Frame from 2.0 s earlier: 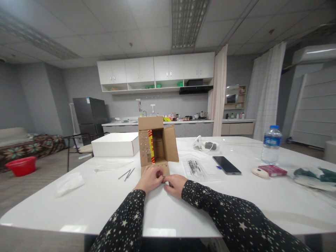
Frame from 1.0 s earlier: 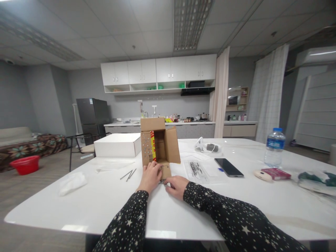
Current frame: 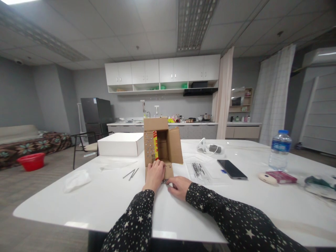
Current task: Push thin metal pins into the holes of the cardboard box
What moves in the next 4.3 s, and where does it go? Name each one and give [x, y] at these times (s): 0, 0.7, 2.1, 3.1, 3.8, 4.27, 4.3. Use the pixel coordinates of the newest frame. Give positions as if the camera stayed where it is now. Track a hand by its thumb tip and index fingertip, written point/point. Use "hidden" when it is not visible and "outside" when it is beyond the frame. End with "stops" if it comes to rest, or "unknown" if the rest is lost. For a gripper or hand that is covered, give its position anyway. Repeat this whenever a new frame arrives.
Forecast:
left hand: [164, 167]/[165, 167] [164, 166]/[164, 166] [167, 169]/[168, 169] [166, 176]/[167, 175] [160, 167]/[162, 165] stops

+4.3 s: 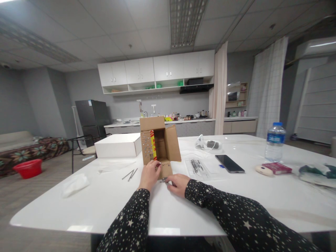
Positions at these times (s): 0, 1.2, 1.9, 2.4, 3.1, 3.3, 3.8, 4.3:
thin metal pin: [160, 165] [150, 162] [149, 162] hidden hidden hidden hidden hidden
left hand: [160, 166]/[161, 166] [151, 164]/[151, 165] [151, 164]/[150, 166] [150, 162]/[151, 165] [162, 172]/[162, 174] stops

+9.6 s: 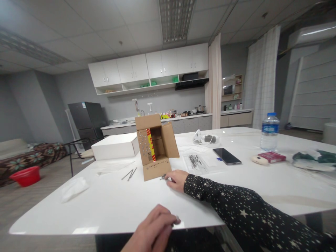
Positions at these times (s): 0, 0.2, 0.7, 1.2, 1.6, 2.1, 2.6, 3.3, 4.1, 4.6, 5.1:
thin metal pin: hidden [155, 175] [147, 156] [147, 161] [147, 162] [149, 162] hidden hidden hidden hidden hidden
left hand: [167, 222]/[176, 219] [154, 180]/[157, 178] [149, 159]/[148, 156] [149, 165]/[148, 160] [148, 165]/[148, 160] [149, 166]/[151, 160] [151, 166]/[153, 163] [151, 167]/[152, 165] [163, 174]/[163, 176] stops

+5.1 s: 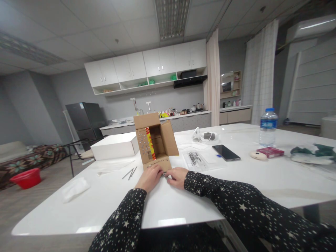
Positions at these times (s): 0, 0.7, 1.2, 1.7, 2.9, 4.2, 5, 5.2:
left hand: [162, 171]/[162, 173] [157, 164]/[157, 163] [158, 167]/[160, 167] [157, 166]/[159, 165] [159, 169]/[157, 169] [158, 166]/[158, 166] [153, 164]/[153, 168] [152, 165]/[153, 167]

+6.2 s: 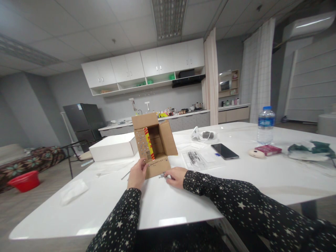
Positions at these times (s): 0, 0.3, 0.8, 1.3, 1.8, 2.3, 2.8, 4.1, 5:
left hand: [147, 164]/[147, 160] [146, 164]/[146, 159] [147, 163]/[148, 158] [150, 163]/[151, 159] [152, 165]/[153, 161] [158, 169]/[158, 169] [162, 173]/[162, 173] [162, 175]/[163, 177] [159, 174]/[162, 174]

